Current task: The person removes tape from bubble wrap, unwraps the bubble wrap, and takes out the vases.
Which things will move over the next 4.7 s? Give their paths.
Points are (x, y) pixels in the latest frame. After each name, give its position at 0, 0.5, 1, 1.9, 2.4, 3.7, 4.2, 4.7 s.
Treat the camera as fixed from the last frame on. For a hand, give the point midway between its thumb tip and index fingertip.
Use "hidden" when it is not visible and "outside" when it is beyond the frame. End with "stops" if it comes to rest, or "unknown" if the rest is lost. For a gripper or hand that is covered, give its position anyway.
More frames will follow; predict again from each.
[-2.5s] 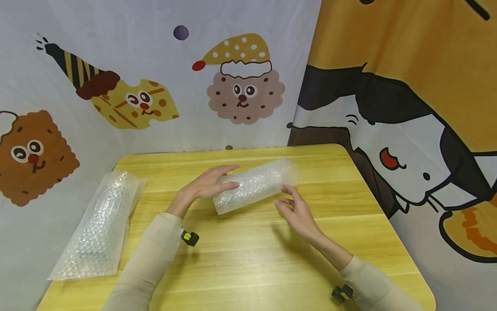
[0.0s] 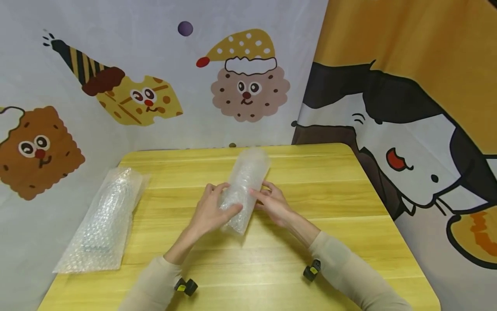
clear bubble wrap sheet: (246, 190) (250, 192) (251, 193) (258, 196) (256, 200) (260, 200) stops
clear conical glass vase: (244, 194) (247, 195) (250, 195) (256, 199) (255, 201) (258, 202) stops
left hand: (237, 195) (244, 199) (249, 202) (261, 209) (252, 194) (261, 195) stops
right hand: (256, 185) (267, 186) (258, 180) (267, 190) (269, 192) (275, 192) (271, 194) (273, 196)

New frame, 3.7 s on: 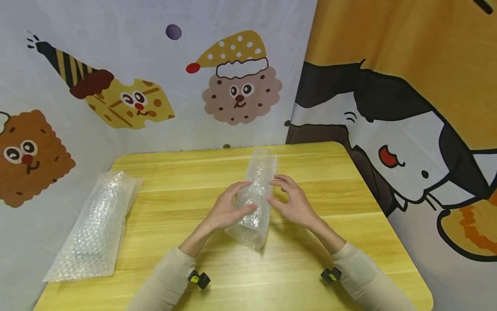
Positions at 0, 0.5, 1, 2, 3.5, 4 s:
right hand: (270, 192) (266, 194) (268, 195) (270, 201) stops

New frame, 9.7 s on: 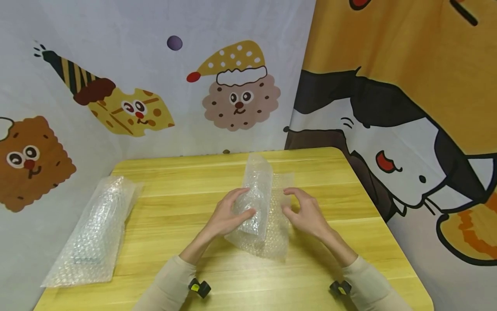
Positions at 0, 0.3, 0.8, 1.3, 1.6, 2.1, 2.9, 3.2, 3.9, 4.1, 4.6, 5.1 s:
clear conical glass vase: hidden (252, 206) (252, 206) (250, 206) (248, 205) (245, 205) (239, 206) (240, 206) (242, 203) (241, 202) (239, 202) (235, 202)
right hand: (285, 199) (276, 210) (275, 221) (274, 225) (274, 225) unknown

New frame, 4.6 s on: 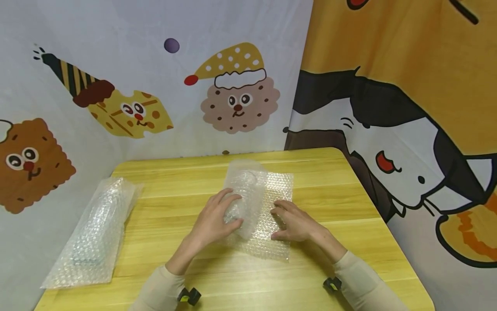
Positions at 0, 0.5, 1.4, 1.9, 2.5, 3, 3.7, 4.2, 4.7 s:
clear bubble wrap sheet: (255, 211) (253, 210) (250, 210) (248, 210) stops
clear conical glass vase: (238, 203) (233, 203) (228, 202) (225, 202) (219, 201) stops
left hand: (243, 210) (235, 207) (224, 206) (218, 204) (206, 200) (207, 199) (222, 202) stops

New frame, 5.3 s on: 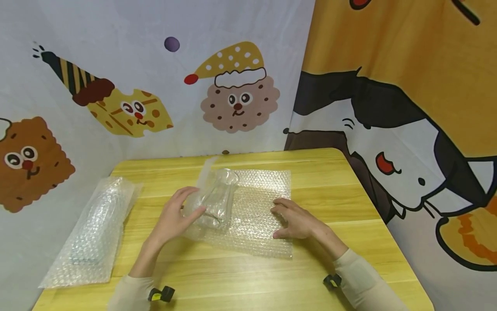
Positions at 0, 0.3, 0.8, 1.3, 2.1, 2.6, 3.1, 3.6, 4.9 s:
clear bubble wrap sheet: (239, 210) (235, 209) (229, 209) stops
left hand: (202, 199) (186, 194) (169, 195) (169, 203) (185, 204) (188, 208) stops

